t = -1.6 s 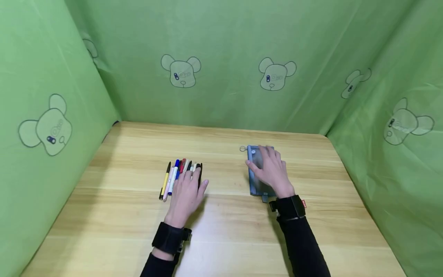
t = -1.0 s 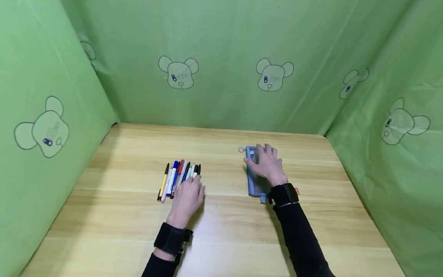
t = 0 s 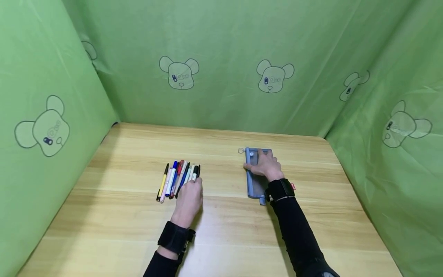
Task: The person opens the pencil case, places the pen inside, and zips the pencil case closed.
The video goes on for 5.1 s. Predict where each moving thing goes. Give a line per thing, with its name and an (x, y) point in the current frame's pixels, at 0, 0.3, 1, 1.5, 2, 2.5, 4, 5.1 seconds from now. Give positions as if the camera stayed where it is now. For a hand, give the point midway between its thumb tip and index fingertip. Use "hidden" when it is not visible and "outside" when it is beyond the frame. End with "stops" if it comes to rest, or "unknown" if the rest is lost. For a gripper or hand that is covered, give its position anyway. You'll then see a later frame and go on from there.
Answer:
slim black pen: (197, 178) (198, 178) (199, 178) (199, 177) (204, 177) (212, 175) (237, 174) (245, 174)
left hand: (200, 187) (201, 188) (201, 190) (202, 190) (206, 187) (216, 183) (239, 180) (248, 177)

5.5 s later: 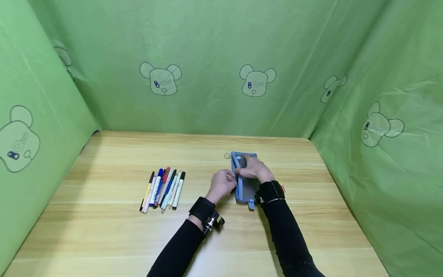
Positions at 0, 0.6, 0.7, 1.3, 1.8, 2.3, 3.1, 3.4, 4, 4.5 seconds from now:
left hand: (237, 180) (238, 178) (239, 178) (239, 178) (243, 174) (245, 174) (247, 173) (242, 172) (230, 163) (218, 160)

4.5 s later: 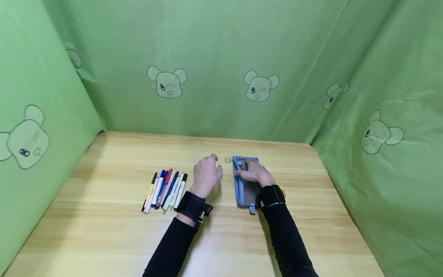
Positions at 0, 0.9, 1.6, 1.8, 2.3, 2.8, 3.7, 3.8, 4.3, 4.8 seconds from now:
white marker with black cap: (181, 192) hidden hidden hidden hidden hidden hidden (202, 177) (209, 182) (215, 182)
left hand: (220, 163) (188, 175) (187, 178) (188, 179) (191, 182) (193, 183) (203, 178) (205, 178) (213, 180) (221, 179)

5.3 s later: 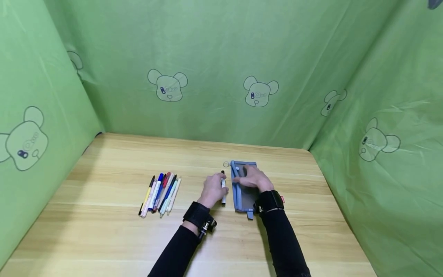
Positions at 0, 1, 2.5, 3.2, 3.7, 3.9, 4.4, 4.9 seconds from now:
white marker with black cap: (224, 189) (233, 189) (238, 189) hidden hidden hidden hidden hidden
left hand: (229, 183) (235, 185) (239, 182) stops

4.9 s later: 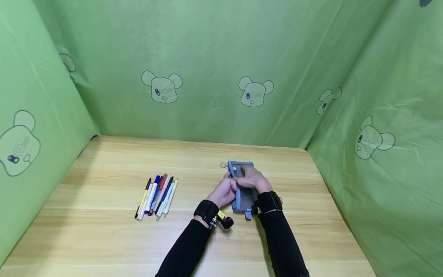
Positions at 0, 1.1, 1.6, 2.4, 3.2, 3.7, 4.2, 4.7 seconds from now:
left hand: (236, 180) (237, 177) (238, 179) (229, 184) (201, 184) (185, 186) (179, 185) (179, 186)

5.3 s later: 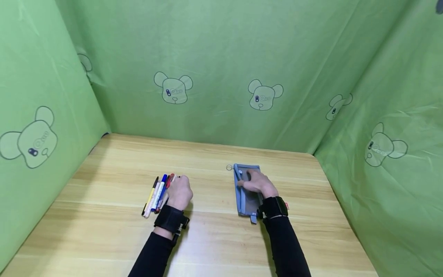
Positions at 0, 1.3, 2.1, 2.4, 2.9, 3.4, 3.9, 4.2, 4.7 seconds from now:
cream white pen: hidden hidden (219, 195) (227, 195) (234, 195) (238, 193) (240, 193) (243, 193) (247, 195)
left hand: (188, 191) (206, 189) (223, 187) (229, 187) (237, 187) (240, 185) stops

